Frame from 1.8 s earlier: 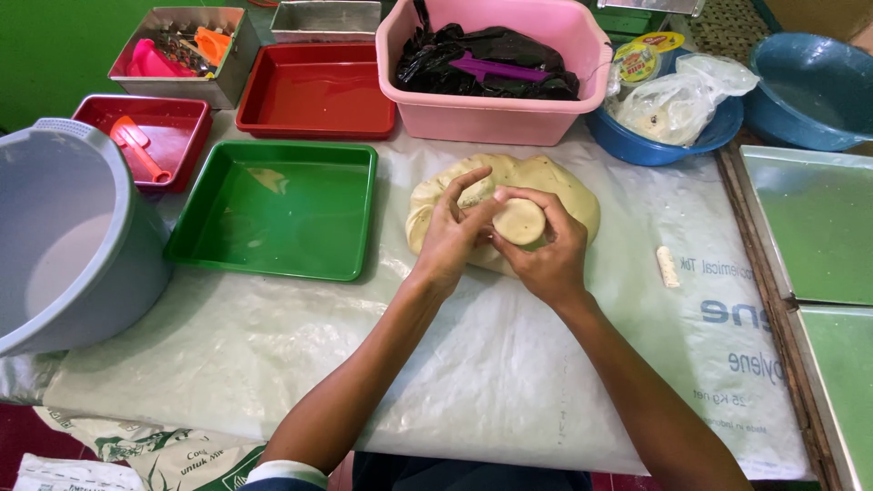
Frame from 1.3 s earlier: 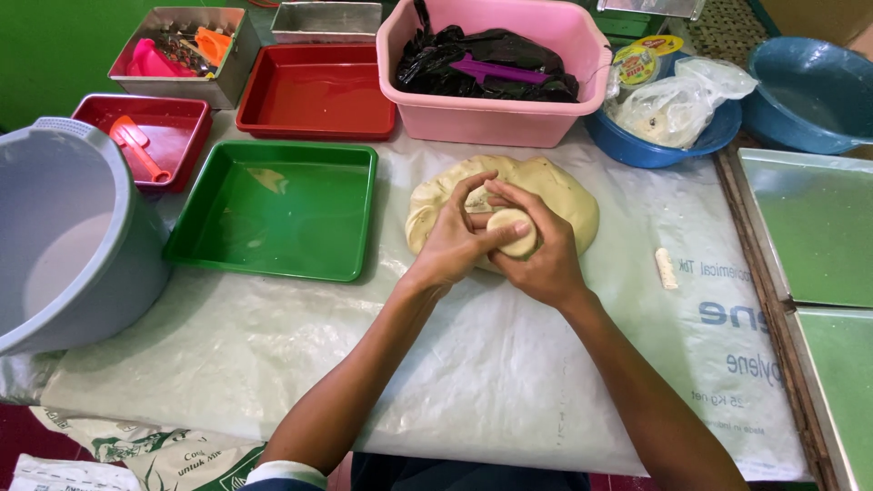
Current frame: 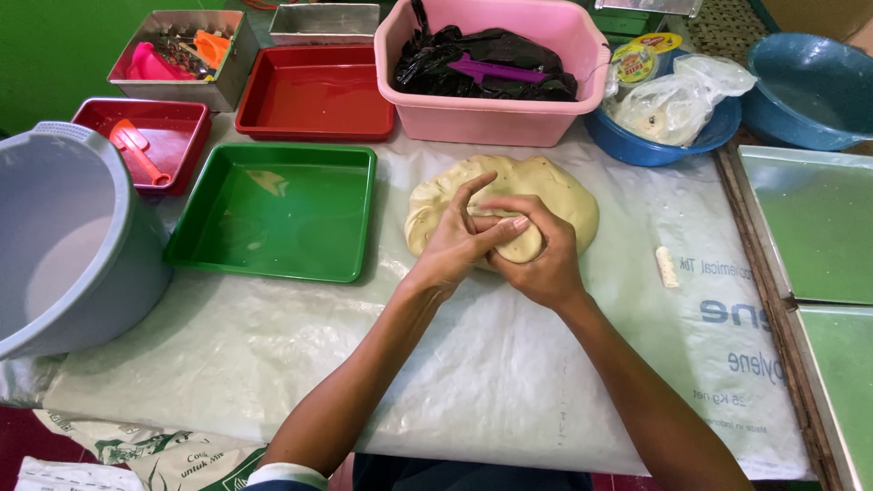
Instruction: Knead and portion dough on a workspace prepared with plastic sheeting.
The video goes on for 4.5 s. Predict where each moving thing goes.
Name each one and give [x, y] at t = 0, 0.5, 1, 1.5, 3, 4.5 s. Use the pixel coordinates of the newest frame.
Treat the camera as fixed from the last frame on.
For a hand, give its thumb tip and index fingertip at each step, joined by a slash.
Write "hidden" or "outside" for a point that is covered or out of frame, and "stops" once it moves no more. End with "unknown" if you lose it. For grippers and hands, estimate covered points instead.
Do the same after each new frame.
left hand: [516, 227]/[487, 179] [527, 243]/[492, 176] [519, 243]/[500, 191] [521, 251]/[499, 184] [530, 255]/[506, 190] [523, 242]/[498, 178]

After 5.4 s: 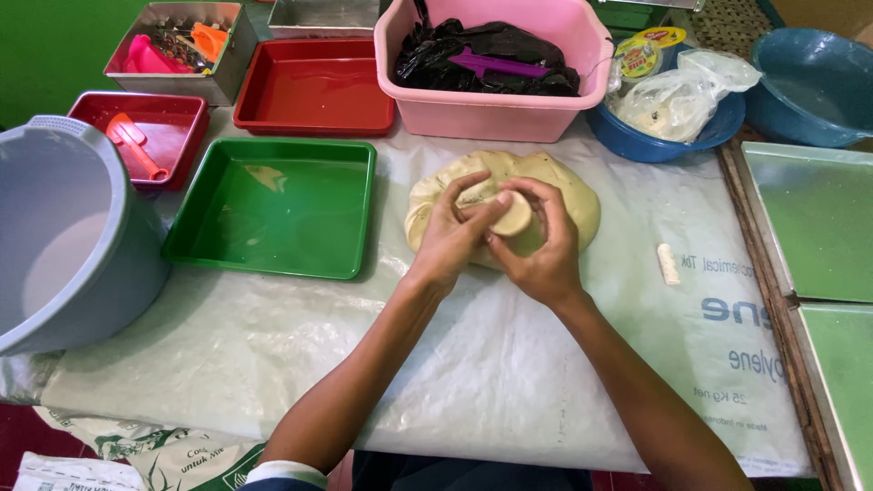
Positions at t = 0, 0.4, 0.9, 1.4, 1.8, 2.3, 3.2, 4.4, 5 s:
small round dough piece: [509, 213] [508, 204] [490, 247] [530, 242] [492, 210] [503, 221] [511, 239] [514, 228] [502, 214]
left hand: [503, 201]/[483, 174] [490, 184]/[503, 177] [443, 191]/[503, 172] [536, 235]/[535, 211] [494, 205]/[474, 167] [519, 222]/[481, 171] [517, 221]/[485, 183] [514, 218]/[490, 185] [523, 244]/[484, 176]
right hand: [486, 230]/[513, 180] [483, 222]/[510, 179] [470, 266]/[494, 173] [595, 197]/[567, 156] [473, 238]/[493, 178] [474, 230]/[494, 189] [474, 245]/[482, 218] [478, 237]/[491, 205] [487, 243]/[499, 185]

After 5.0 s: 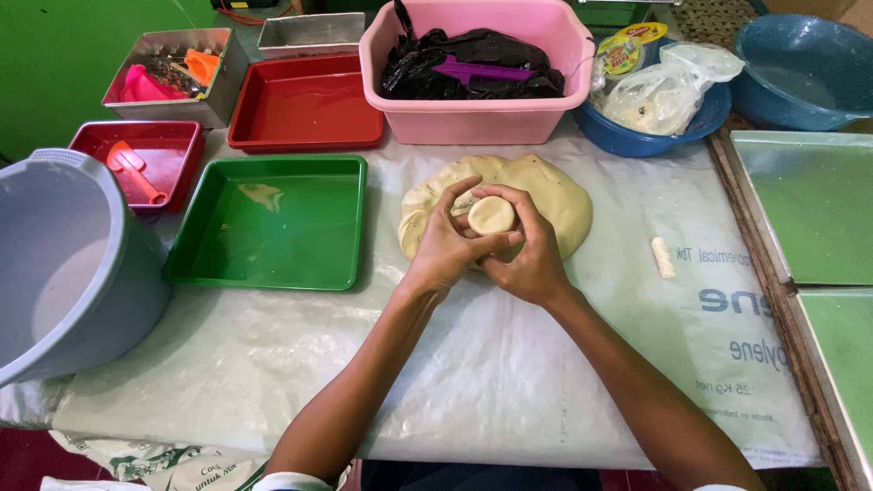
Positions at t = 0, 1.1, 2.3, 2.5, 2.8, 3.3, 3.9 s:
small round dough piece: [491, 217] [483, 212] [480, 214] [476, 224] [488, 227] [509, 236] [503, 240]
left hand: [512, 244]/[473, 181] [452, 189]/[462, 179] [444, 188]/[456, 181] [456, 189]/[456, 180] [487, 206]/[467, 182] [507, 220]/[476, 183] [499, 214]/[480, 193]
right hand: [477, 246]/[484, 189] [458, 245]/[463, 190] [463, 246]/[493, 169] [456, 244]/[472, 195] [461, 237]/[486, 200] [471, 234]/[486, 218] [467, 245]/[485, 224]

